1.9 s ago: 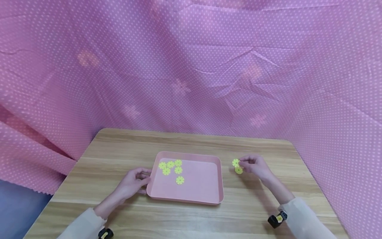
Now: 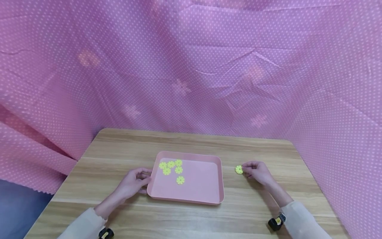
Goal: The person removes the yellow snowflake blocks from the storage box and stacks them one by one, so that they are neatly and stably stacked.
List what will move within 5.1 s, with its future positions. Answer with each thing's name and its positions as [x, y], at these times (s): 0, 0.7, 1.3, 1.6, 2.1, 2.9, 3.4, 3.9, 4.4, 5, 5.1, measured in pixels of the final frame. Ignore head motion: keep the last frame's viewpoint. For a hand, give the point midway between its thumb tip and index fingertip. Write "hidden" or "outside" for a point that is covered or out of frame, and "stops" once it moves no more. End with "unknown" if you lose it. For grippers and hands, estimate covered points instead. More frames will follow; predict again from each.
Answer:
right hand: [239, 168] [239, 170] [240, 172] [239, 169] [223, 166] [189, 176] [179, 180] [177, 182] [176, 182] [180, 179] [181, 178]

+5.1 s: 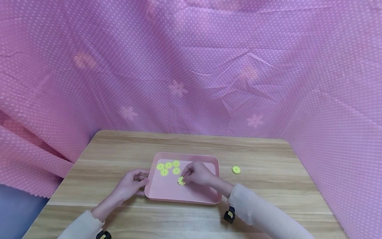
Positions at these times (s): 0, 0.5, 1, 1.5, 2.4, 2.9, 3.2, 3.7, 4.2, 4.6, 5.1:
yellow snowflake block: [181, 181] [190, 176] [202, 172] [214, 168] [233, 165] [237, 166] [236, 169] stops
right hand: [180, 179] [189, 175] [201, 170] [213, 167] [232, 163] [236, 164] [236, 167] stops

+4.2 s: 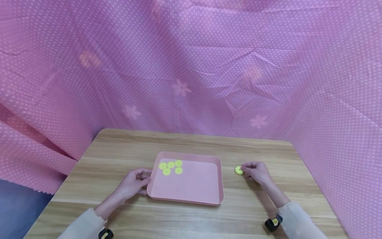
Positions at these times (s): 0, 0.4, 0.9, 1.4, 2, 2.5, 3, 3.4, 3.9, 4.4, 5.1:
right hand: [238, 167] [238, 167] [238, 168] [237, 165] [216, 157] [195, 157] [183, 161] [179, 164] [176, 170] [174, 173] [178, 174]

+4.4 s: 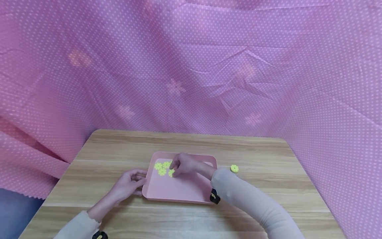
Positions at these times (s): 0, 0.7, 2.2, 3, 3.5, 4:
yellow snowflake block: [173, 173] [176, 173] [193, 159] [216, 154] [229, 157] [234, 165]
right hand: [169, 173] [174, 173] [192, 158] [217, 153] [229, 156] [234, 164]

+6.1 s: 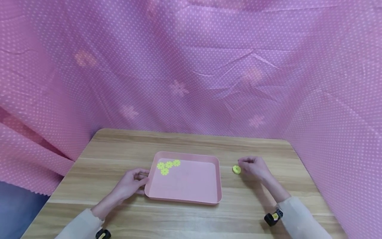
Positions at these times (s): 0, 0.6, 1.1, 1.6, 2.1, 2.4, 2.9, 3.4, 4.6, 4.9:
yellow snowflake block: [177, 163] [177, 163] [177, 163] [177, 163] [177, 163] [175, 166] [175, 172] [175, 175] [177, 175] [179, 175]
right hand: [235, 162] [215, 156] [196, 158] [182, 161] [174, 164] [172, 166] [173, 170] [173, 174] [177, 174] [179, 173]

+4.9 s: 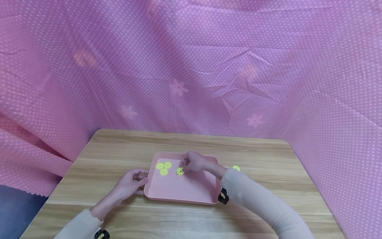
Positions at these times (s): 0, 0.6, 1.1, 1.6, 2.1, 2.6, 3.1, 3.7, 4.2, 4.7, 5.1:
yellow snowflake block: [180, 171] [186, 165] [198, 161] [215, 157] [229, 158] [236, 165] [237, 167] [237, 166] [240, 173] stops
left hand: [146, 176] [146, 177] [146, 177] [146, 176] [147, 176] [146, 178] [147, 177] [148, 177] [147, 185] [148, 186] [146, 181]
right hand: [179, 170] [186, 163] [198, 159] [216, 156] [229, 157] [237, 165] [237, 165] [237, 165] [240, 171] [240, 170] [233, 163]

